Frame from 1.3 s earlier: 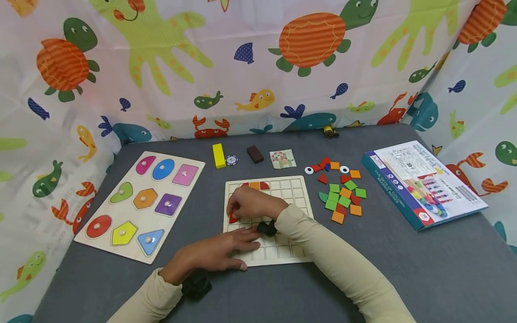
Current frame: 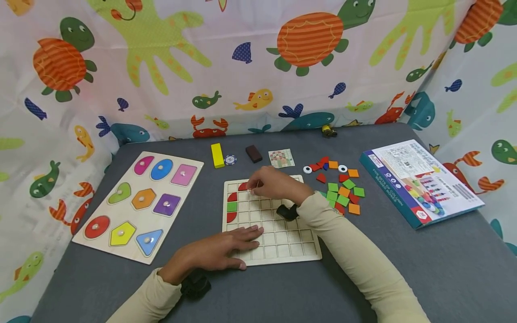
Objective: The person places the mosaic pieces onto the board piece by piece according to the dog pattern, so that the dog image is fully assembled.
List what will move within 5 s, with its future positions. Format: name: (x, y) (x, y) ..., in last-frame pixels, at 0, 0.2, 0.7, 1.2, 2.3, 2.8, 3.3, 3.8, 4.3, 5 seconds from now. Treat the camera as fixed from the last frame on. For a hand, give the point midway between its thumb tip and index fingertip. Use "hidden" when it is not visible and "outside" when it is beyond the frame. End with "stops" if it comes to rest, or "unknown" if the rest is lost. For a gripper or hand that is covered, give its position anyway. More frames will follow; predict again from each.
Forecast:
white round eye piece: (308, 170) (308, 170) (308, 170) (307, 169) (308, 174) (302, 173) (285, 177) (266, 183) (249, 191) (242, 196)
right hand: (252, 191) (267, 185) (297, 172) (305, 170) (307, 172) (302, 171) (286, 175) (267, 181) (251, 189) (244, 194)

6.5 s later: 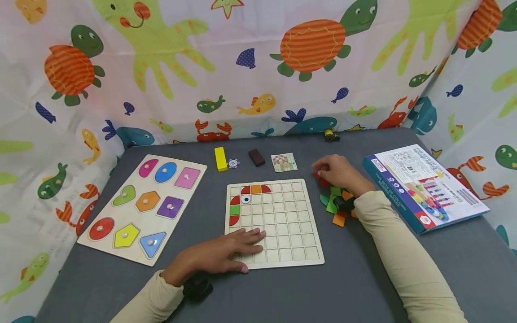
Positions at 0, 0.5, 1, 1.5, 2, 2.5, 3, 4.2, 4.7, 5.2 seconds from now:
red triangle piece: hidden (321, 169) (323, 169) (320, 168) (285, 178) (260, 188) (256, 199) stops
right hand: (316, 170) (323, 170) (323, 170) (320, 169) (286, 176) (262, 188) (256, 197) (324, 170) (346, 172) (347, 174)

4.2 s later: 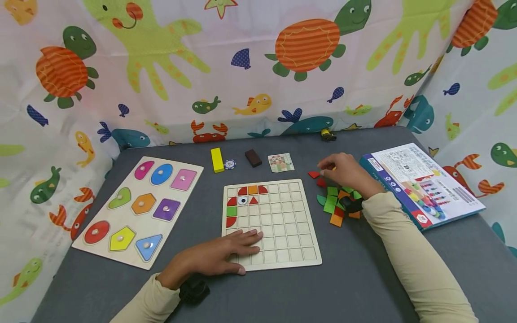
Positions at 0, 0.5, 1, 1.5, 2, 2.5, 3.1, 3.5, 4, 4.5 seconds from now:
white round eye piece: hidden (345, 172) (345, 173) (329, 174) (293, 182) (267, 192) (264, 198) stops
right hand: (321, 170) (343, 172) (343, 174) (326, 173) (294, 179) (268, 191) (264, 195) (264, 196) (278, 187) (308, 174)

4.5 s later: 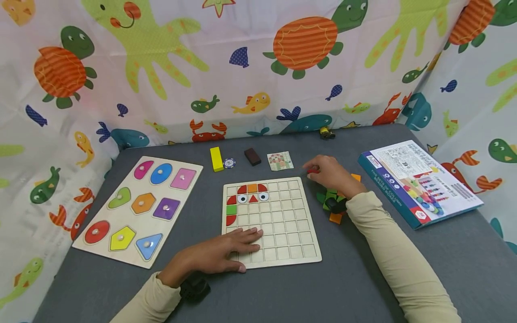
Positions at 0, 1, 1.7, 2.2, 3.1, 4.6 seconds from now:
red quarter-circle piece: (312, 170) (309, 173) (280, 181) (259, 190) (244, 205) (243, 209)
right hand: (307, 172) (310, 173) (282, 179) (260, 188) (246, 202) (258, 194)

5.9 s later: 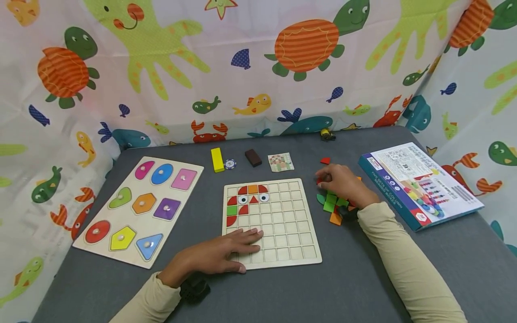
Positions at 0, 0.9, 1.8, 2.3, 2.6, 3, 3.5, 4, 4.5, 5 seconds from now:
red quarter-circle piece: (320, 181) (316, 179) (284, 190) (268, 198) (259, 204) (247, 212) (244, 219) stops
right hand: (318, 180) (317, 178) (284, 187) (268, 194) (259, 199) (248, 208) (243, 214) (243, 215) (258, 200) (289, 180)

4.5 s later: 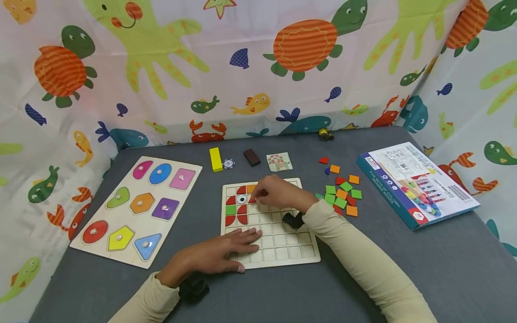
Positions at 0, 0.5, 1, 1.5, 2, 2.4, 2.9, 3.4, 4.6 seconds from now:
red quarter-circle piece: (324, 161) (324, 161) (324, 161) (323, 160) (318, 166) (319, 165) (312, 171) (300, 180) (266, 203)
right hand: (257, 199) (288, 180) (318, 161) (324, 161) (319, 166) (319, 168) (312, 171) (300, 177) (265, 199)

